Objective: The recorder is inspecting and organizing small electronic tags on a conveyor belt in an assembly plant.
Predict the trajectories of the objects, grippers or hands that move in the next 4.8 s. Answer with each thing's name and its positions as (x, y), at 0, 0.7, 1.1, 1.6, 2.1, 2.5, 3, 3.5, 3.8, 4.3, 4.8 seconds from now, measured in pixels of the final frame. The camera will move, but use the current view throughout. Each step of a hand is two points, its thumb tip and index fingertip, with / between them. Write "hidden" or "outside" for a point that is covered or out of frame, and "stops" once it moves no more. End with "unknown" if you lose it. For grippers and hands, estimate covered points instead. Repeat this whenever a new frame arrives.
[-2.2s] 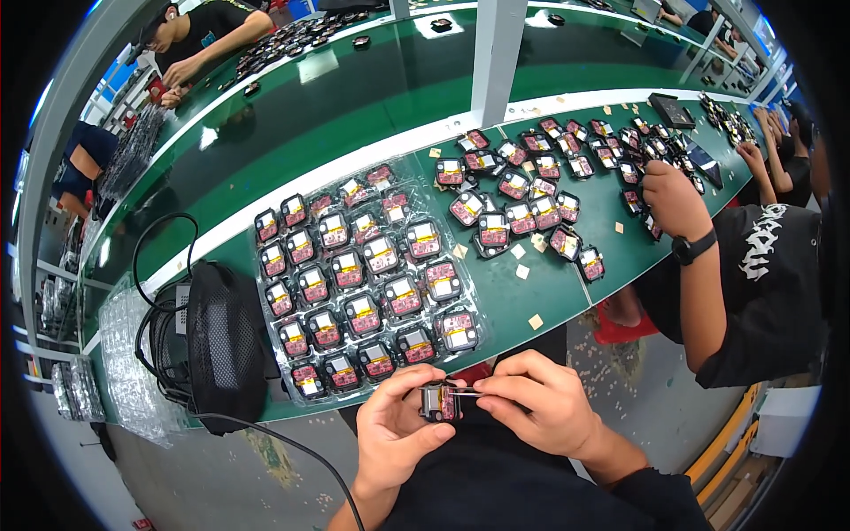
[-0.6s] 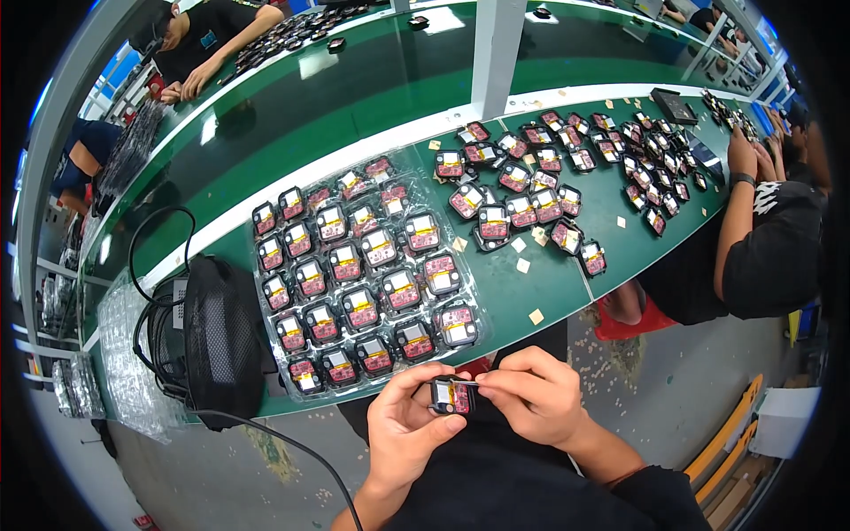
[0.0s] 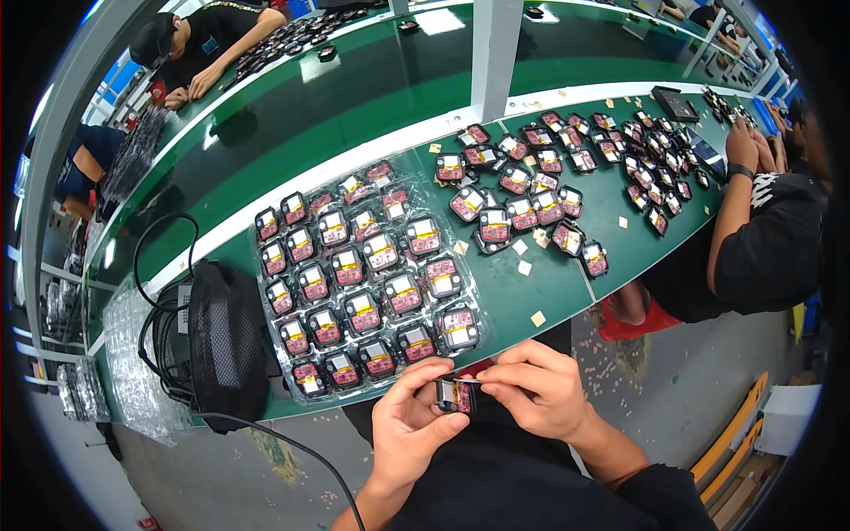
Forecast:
black electronic tag with pink circuit board: (456, 396) (454, 392) (404, 350) (368, 207) (366, 211) stops
black electronic tag with pink circuit board: (493, 224) (493, 224) (493, 224) (508, 254) (505, 258) (505, 259) (489, 343) (441, 365) (448, 369) (450, 371) (447, 365)
metal tweezers: (477, 382) (472, 377) (490, 331) (506, 283) (504, 281) (508, 282) (527, 368) (480, 359) (473, 357) stops
left hand: (467, 418)/(445, 365) (467, 417)/(440, 365) (414, 374)/(398, 319) (360, 204)/(355, 186) (364, 216)/(359, 194) (376, 219)/(363, 197) (483, 379)/(469, 309) (435, 391)/(419, 333) (446, 395)/(428, 340) (453, 396)/(437, 341) (447, 383)/(430, 334)
right hand: (487, 386)/(485, 374) (482, 383)/(482, 372) (496, 286)/(508, 256) (492, 284)/(515, 274) (495, 282)/(515, 269) (498, 281)/(517, 271) (485, 371)/(514, 333) (477, 373)/(486, 345) (486, 364)/(484, 348) (483, 367)/(482, 351) (487, 360)/(485, 344)

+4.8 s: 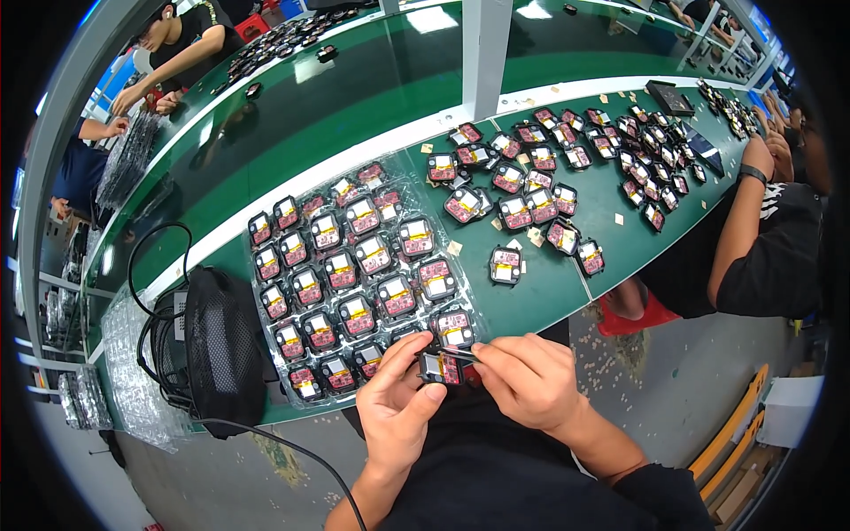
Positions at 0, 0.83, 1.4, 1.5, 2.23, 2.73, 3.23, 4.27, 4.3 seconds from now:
black electronic tag with pink circuit board: (441, 368) (439, 370) (441, 369) (442, 368) (389, 188) (399, 198) stops
black electronic tag with pink circuit board: (505, 265) (505, 265) (505, 265) (505, 265) (505, 280) (516, 295) (464, 401) (454, 384) (455, 383)
metal tweezers: (467, 356) (469, 359) (466, 359) (467, 357) (512, 288) (542, 333) (503, 428) (479, 376) (480, 375)
left hand: (442, 385)/(424, 337) (441, 388)/(421, 337) (444, 388)/(420, 337) (445, 387)/(417, 332) (388, 184)/(388, 164) (446, 273)/(438, 235) (437, 379)/(487, 368) (466, 412)/(448, 355) (466, 412)/(447, 355)
right hand: (482, 362)/(479, 346) (481, 366)/(481, 355) (485, 365)/(480, 356) (485, 364)/(480, 352) (489, 301)/(515, 282) (508, 318)/(536, 291) (493, 399)/(477, 382) (484, 383)/(477, 361) (484, 383)/(478, 362)

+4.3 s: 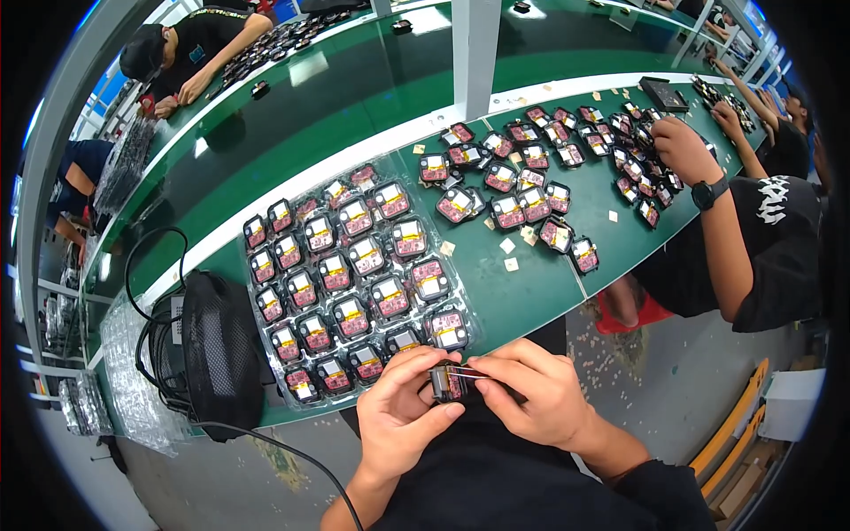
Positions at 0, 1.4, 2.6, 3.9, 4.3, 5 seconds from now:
left hand: (461, 412)/(441, 355) (462, 411)/(435, 354) (449, 400)/(424, 345) (453, 401)/(429, 348) stops

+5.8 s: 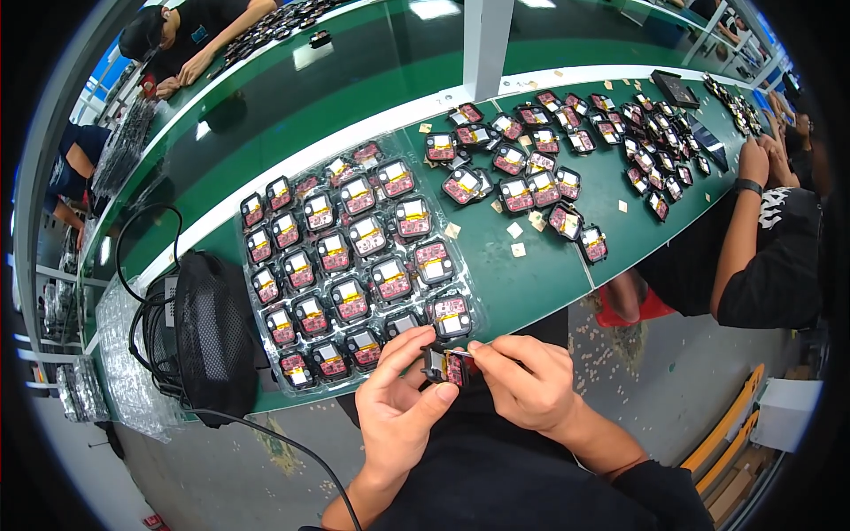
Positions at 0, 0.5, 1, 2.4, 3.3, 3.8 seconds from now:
right hand: (485, 362)/(474, 344) (483, 361)/(474, 344) (481, 362)/(472, 348) (478, 370)/(468, 350) (480, 375)/(470, 353) (480, 380)/(466, 354)

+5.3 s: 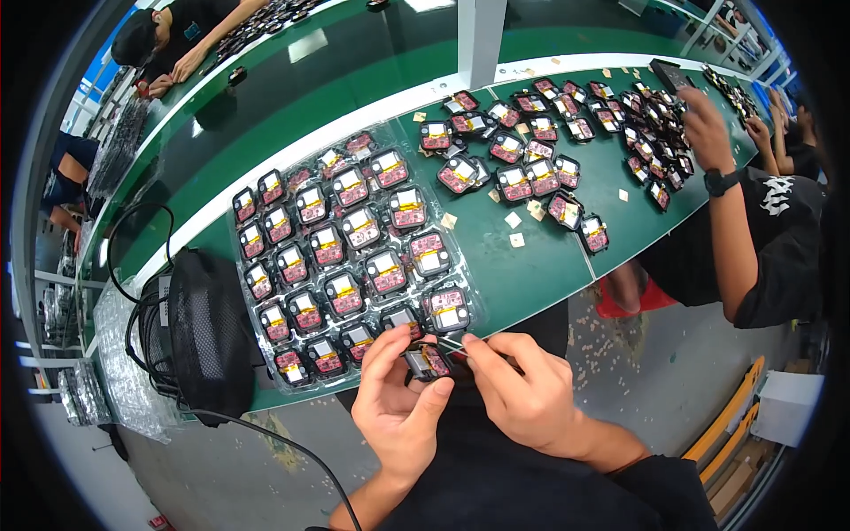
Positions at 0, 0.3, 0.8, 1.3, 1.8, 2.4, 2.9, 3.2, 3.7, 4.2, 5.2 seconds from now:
black electronic tag with pink circuit board: (428, 362) (429, 366) (427, 367) (423, 368) (423, 368) (426, 364) (370, 366) (317, 306) (285, 168) (298, 167) (298, 167)
black electronic tag with pink circuit board: (594, 234) (594, 234) (594, 234) (594, 234) (594, 234) (594, 234) (594, 234) (584, 254) (573, 265) (523, 333) (447, 376)
metal tweezers: (460, 348) (452, 356) (449, 354) (449, 355) (450, 355) (447, 354) (588, 270) (588, 269) (574, 280) (557, 372) (466, 356)
left hand: (450, 380)/(402, 336) (450, 386)/(405, 335) (443, 386)/(405, 335) (417, 382)/(400, 332) (412, 377)/(401, 328) (429, 383)/(411, 330) (366, 396)/(362, 323) (308, 333)/(310, 261) (284, 161)/(279, 144) (433, 328)/(423, 264) (436, 405)/(429, 337)
right hand: (481, 363)/(470, 337) (475, 366)/(461, 343) (469, 363)/(459, 345) (474, 364)/(460, 345) (475, 367)/(462, 346) (474, 368)/(458, 348) (574, 253)/(599, 219) (575, 263)/(587, 245) (560, 276)/(573, 253) (494, 369)/(530, 302) (473, 366)/(484, 346)

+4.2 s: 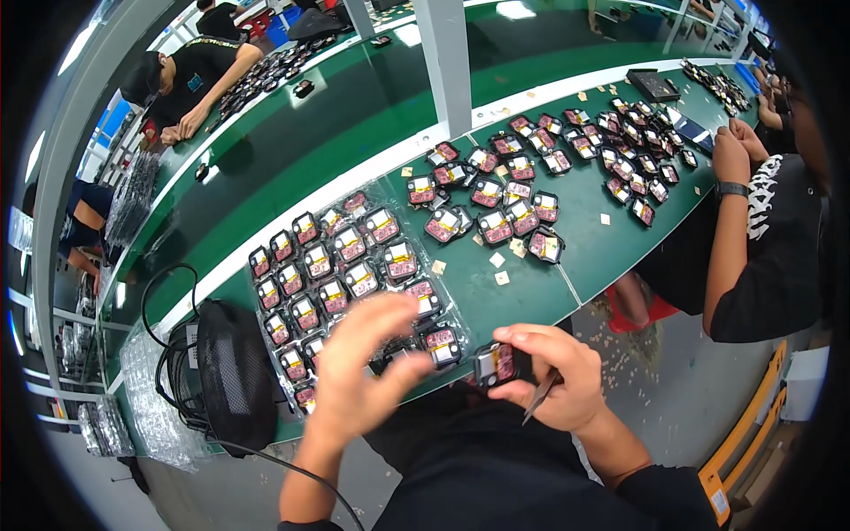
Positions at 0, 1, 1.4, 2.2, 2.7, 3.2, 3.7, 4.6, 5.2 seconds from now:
black electronic tag with pink circuit board: (495, 364) (436, 402) (436, 401) (437, 399) (438, 399) (439, 398) (437, 395) (321, 212) (330, 210)
black electronic tag with pink circuit board: (444, 224) (444, 224) (444, 224) (444, 224) (444, 224) (444, 224) (444, 224) (444, 224) (466, 254)
metal tweezers: (541, 394) (461, 384) (462, 385) (464, 385) (464, 384) (465, 384) (463, 381) (460, 273) (464, 272)
left hand: (429, 362)/(416, 308) (432, 427)/(427, 369) unknown
right hand: (485, 395)/(509, 335) (468, 393)/(475, 375) (470, 390)/(478, 379) (470, 391)/(477, 378) (471, 390)/(478, 379) (471, 389)/(478, 379) (469, 387)/(476, 374) (464, 283)/(464, 255) (462, 285)/(478, 274)

